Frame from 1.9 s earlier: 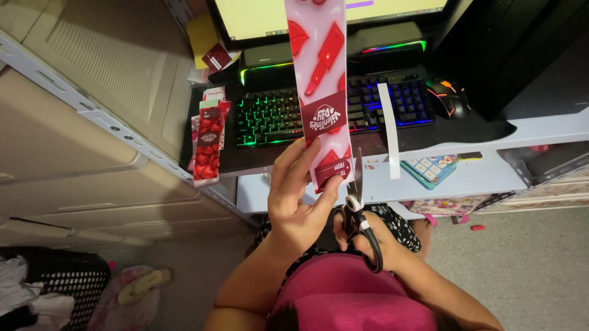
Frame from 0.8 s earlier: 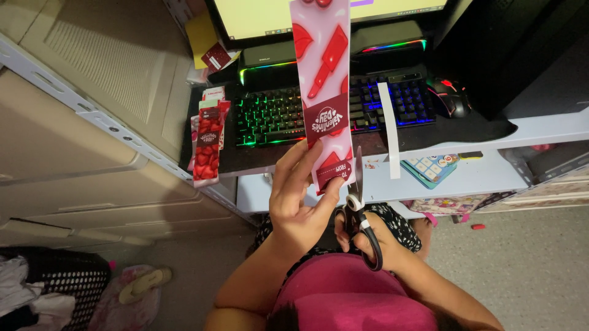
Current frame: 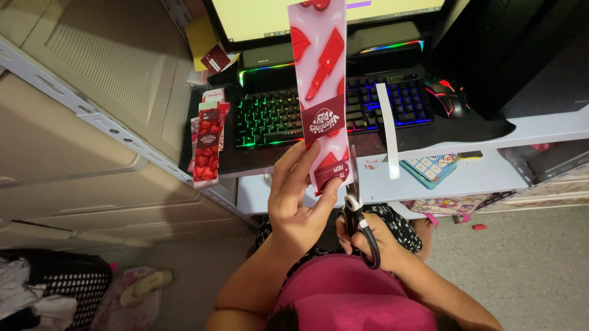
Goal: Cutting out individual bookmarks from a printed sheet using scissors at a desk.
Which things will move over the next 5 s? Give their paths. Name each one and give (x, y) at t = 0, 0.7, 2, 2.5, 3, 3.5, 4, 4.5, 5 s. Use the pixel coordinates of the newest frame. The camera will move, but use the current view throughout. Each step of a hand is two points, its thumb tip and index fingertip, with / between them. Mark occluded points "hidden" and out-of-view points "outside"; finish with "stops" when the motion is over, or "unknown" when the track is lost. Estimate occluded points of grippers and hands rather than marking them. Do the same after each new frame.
pink Valentine's Day bookmark: (321, 96) (321, 97) (322, 97) (318, 96) (318, 97) (317, 99) (329, 104) (304, 121) (324, 135)
left hand: (338, 180)/(313, 148) (339, 179)/(314, 149) (335, 177)/(313, 149) (333, 178)/(313, 152) (332, 180)/(312, 153) (333, 181)/(313, 153) (337, 184)/(317, 158) (328, 178)/(313, 149) (334, 182)/(327, 156)
right hand: (356, 236)/(347, 245) (358, 239)/(344, 246) (350, 235)/(348, 248) (356, 243)/(345, 250) (354, 243)/(347, 248) (356, 244)/(345, 246) (355, 242)/(348, 249) (339, 241)/(348, 253) (340, 239)/(346, 252)

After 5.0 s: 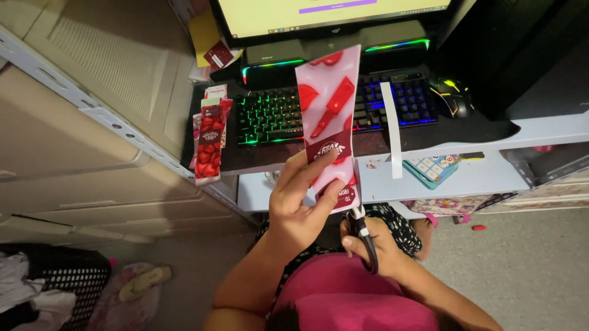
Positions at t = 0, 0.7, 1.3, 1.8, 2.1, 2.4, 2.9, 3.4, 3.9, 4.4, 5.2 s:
pink Valentine's Day bookmark: (329, 132) (330, 136) (339, 142) (329, 145) (341, 155) (340, 157) (337, 155) (344, 174) (344, 173) (352, 183) (351, 184)
black-handled scissors: (358, 215) (360, 216) (363, 218) (360, 217) (367, 215) (366, 215) (364, 215) (370, 211) stops
left hand: (338, 180)/(331, 154) (339, 184)/(333, 156) (345, 187)/(339, 160) (334, 179)/(327, 150) (345, 184)/(339, 161) (345, 186)/(339, 161) (345, 188)/(337, 160) (344, 187)/(338, 165) (343, 186)/(337, 164) (351, 195)/(347, 170) (349, 195)/(346, 172)
right hand: (342, 238)/(348, 250) (341, 239)/(345, 246) (342, 233)/(350, 247) (340, 236)/(345, 241) (344, 235)/(348, 250) (344, 234)/(350, 251) (341, 233)/(349, 251) (345, 237)/(347, 249) (349, 233)/(350, 249) (348, 239)/(343, 233) (357, 241)/(348, 236)

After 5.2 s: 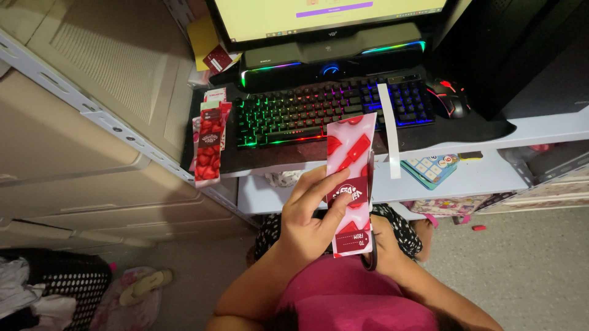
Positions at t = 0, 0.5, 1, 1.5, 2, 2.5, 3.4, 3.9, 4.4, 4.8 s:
pink Valentine's Day bookmark: (349, 184) (347, 182) (346, 182) (346, 182) (347, 184) (347, 183) (343, 183) (348, 195) (349, 199) (349, 200)
right hand: (356, 240)/(347, 237) (348, 239)/(340, 234) (348, 237)/(342, 232) (350, 239)/(341, 233) (349, 238)/(342, 237) (348, 241)/(338, 233) (349, 243)/(343, 243) (345, 238)/(341, 232) (347, 234)/(343, 234) (341, 239)/(340, 231)

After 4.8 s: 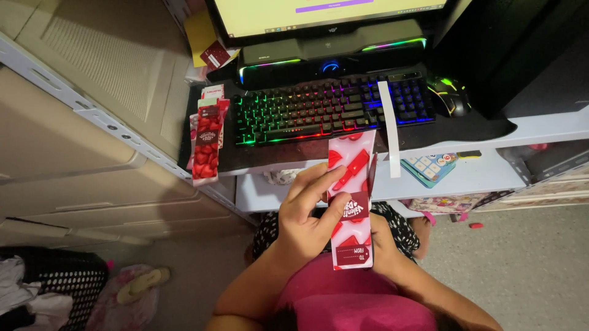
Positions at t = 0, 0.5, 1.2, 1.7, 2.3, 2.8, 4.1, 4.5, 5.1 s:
pink Valentine's Day bookmark: (351, 200) (349, 200) (348, 201) (349, 201) (351, 204) (349, 204) (340, 192) stops
left hand: (345, 194)/(340, 168) (344, 194)/(338, 169) (344, 194)/(338, 169) (344, 196)/(340, 172) (349, 200)/(345, 174) (346, 199)/(343, 174) (337, 194)/(328, 166) stops
right hand: (341, 238)/(340, 230) (343, 235)/(339, 232) (344, 234)/(339, 235) (344, 235)/(340, 236) (344, 234)/(341, 234) (343, 238)/(340, 237) (344, 234)/(344, 239) (348, 246)/(345, 242) (344, 239)/(344, 237)

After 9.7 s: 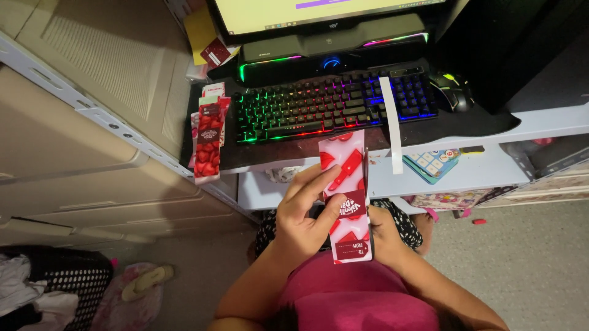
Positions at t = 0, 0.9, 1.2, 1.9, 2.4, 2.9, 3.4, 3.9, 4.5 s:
pink Valentine's Day bookmark: (346, 198) (341, 193) (347, 198) (326, 143) (327, 140) (349, 181) (342, 208) (329, 191) (294, 204)
black-handled scissors: (368, 202) (366, 200) (370, 198) (412, 162) (430, 162) (428, 152) (433, 137) (442, 142) (379, 204)
left hand: (343, 195)/(337, 167) (339, 194)/(332, 168) (342, 196)/(337, 169) (328, 159)/(300, 123) (333, 158)/(299, 121) (340, 185)/(356, 156) (329, 212)/(346, 166) (369, 225)/(356, 220) (348, 182)/(347, 191)
right hand: (344, 230)/(344, 223) (340, 232)/(341, 223) (344, 229)/(343, 220) (374, 183)/(361, 190) (377, 187)/(376, 182) (375, 176)/(376, 171) (368, 167)/(381, 159) (368, 163)/(383, 152) (349, 230)/(348, 211)

